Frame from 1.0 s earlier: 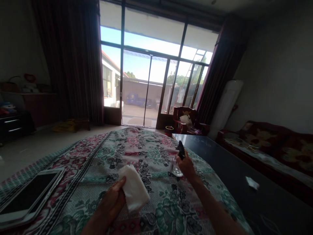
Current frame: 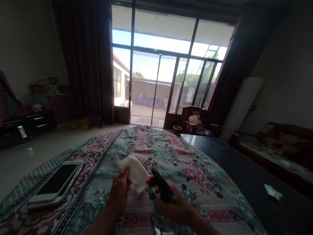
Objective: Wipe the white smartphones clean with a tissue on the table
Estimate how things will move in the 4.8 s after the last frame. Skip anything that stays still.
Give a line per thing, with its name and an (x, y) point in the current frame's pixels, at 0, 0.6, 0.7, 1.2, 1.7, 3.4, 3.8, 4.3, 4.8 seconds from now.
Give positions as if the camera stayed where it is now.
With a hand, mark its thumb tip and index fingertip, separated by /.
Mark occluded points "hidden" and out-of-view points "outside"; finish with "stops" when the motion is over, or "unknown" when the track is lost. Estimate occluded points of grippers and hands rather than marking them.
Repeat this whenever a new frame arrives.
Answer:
white tissue: (136, 173) (133, 170) (132, 170) (127, 168) (127, 169) (132, 173) (133, 173) stops
clear spray bottle with black nozzle: (163, 208) (164, 210) (165, 209) (168, 210) (173, 207) (206, 170) (199, 161) stops
left hand: (131, 168)/(131, 169) (122, 168)/(123, 163) (119, 168)/(121, 163) (119, 167)/(121, 160) (120, 167)/(122, 160) (126, 171)/(126, 166) (126, 170)/(128, 165) (127, 170)/(130, 164) (127, 169)/(130, 163)
right hand: (159, 202)/(152, 182) (161, 212)/(152, 200) (162, 211)/(153, 199) (165, 208)/(157, 200) (167, 204)/(158, 193) (201, 174)/(202, 169) (195, 165)/(201, 157) (194, 166)/(203, 156) (196, 173)/(206, 168)

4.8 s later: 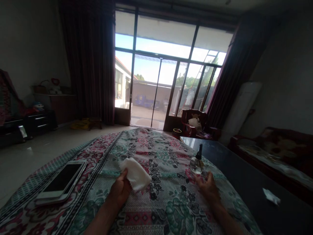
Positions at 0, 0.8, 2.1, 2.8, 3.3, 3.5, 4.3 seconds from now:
white tissue: (136, 174) (138, 183) (150, 182) stops
small white smartphone: (62, 180) (62, 180) (62, 180) (71, 173) (68, 171) (71, 171) (130, 181)
left hand: (129, 170)/(132, 164) (136, 170)/(137, 168) (126, 171)/(127, 166) (77, 179)/(65, 170) unknown
right hand: (195, 175)/(205, 171) (144, 174)/(140, 176) (155, 174)/(155, 171) (126, 173)/(121, 166) (71, 173)/(74, 163) (74, 173)/(75, 165) (154, 171)/(150, 169)

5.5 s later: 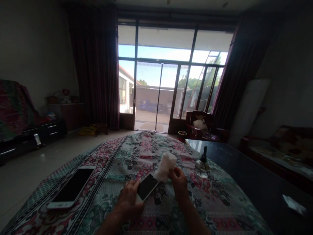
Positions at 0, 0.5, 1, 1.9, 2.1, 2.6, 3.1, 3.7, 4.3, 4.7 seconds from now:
white tissue: (165, 167) (151, 181) (150, 181) (153, 182) (154, 183) (166, 178) (164, 196) (162, 177) (167, 198) (164, 179)
small white smartphone: (147, 187) (144, 192) (144, 191) (147, 190) (148, 190) (149, 188) (153, 183) (150, 189) (153, 183) (150, 190)
left hand: (138, 202)/(141, 184) (143, 203)/(141, 183) (142, 203)/(141, 187) (148, 203)/(143, 188) (145, 201)/(146, 187) (145, 199)/(147, 188) stops
right hand: (170, 169)/(171, 169) (159, 189)/(154, 186) (152, 189)/(155, 174) (154, 188)/(154, 184) (154, 189)/(149, 183) (151, 178)/(148, 173) (148, 203)/(143, 191) (151, 178)/(147, 173) (152, 204)/(145, 193) (151, 180)/(146, 177)

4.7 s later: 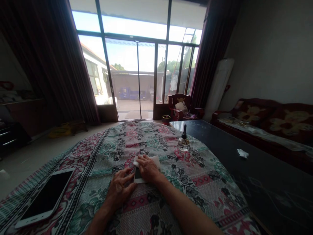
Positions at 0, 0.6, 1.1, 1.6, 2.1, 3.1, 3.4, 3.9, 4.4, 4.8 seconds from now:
white tissue: (152, 161) (155, 174) (151, 159) (155, 174) (151, 157) (155, 170) (155, 169) (155, 166) (153, 158) (155, 171)
small white smartphone: (139, 173) (141, 166) (140, 172) (142, 167) (142, 171) (142, 165) (141, 164) (141, 166) (142, 171) (142, 166)
left hand: (134, 182)/(136, 174) (134, 182)/(134, 172) (134, 182)/(135, 171) (134, 182)/(133, 170) (136, 182)/(136, 172) (131, 161)/(134, 156) (134, 161)/(136, 156) (134, 161)/(137, 160) (134, 162)/(138, 159) (134, 162)/(137, 157)
right hand: (139, 165)/(134, 163) (143, 183)/(135, 178) (139, 162)/(134, 160) (143, 186)/(134, 180) (139, 162)/(133, 161) (147, 184)/(136, 182) (147, 184)/(136, 182) (144, 174)/(136, 173) (141, 164)/(134, 162) (145, 185)/(135, 184)

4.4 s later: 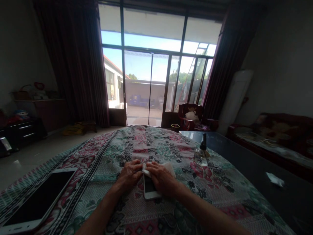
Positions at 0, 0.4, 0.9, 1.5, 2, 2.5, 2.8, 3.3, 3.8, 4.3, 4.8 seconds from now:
white tissue: (165, 169) (169, 187) (167, 171) (167, 184) (173, 177) (174, 179) (177, 190) (178, 193) (180, 192) (170, 169) (171, 166)
small white smartphone: (151, 185) (151, 177) (151, 185) (151, 177) (151, 185) (152, 185) (151, 183) (151, 183) (151, 181) (152, 186) (153, 184)
left hand: (142, 171)/(146, 168) (141, 171)/(146, 166) (142, 171)/(145, 166) (142, 171)/(146, 167) (142, 171)/(146, 167) (142, 171)/(146, 167) (140, 171)/(145, 166) (141, 191)/(142, 183) (144, 201)/(145, 186) (145, 201)/(148, 189) (146, 200)/(148, 185)
right hand: (150, 174)/(143, 171) (155, 205)/(143, 201) (152, 178)/(144, 177) (156, 200)/(143, 197) (160, 183)/(150, 180) (161, 188)/(151, 183) (164, 207)/(151, 201) (163, 206)/(151, 201) (159, 205)/(151, 199) (151, 171)/(148, 174) (154, 165)/(151, 165)

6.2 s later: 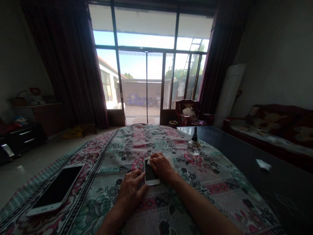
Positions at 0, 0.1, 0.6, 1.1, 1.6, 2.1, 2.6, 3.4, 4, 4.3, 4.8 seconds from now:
white tissue: (168, 161) (168, 164) (174, 168) (165, 160) (165, 161) (166, 165) (170, 173) (165, 159) (153, 160) (173, 168) (177, 176)
right hand: (150, 162)/(148, 165) (151, 166)/(149, 170) (155, 171)/(153, 175) (146, 163)/(146, 168) (147, 165)/(147, 169) (146, 168)/(146, 172) (149, 182)/(149, 186) (146, 159)/(145, 163) (153, 161)/(152, 164) (155, 168)/(154, 172) (159, 181)/(153, 180)

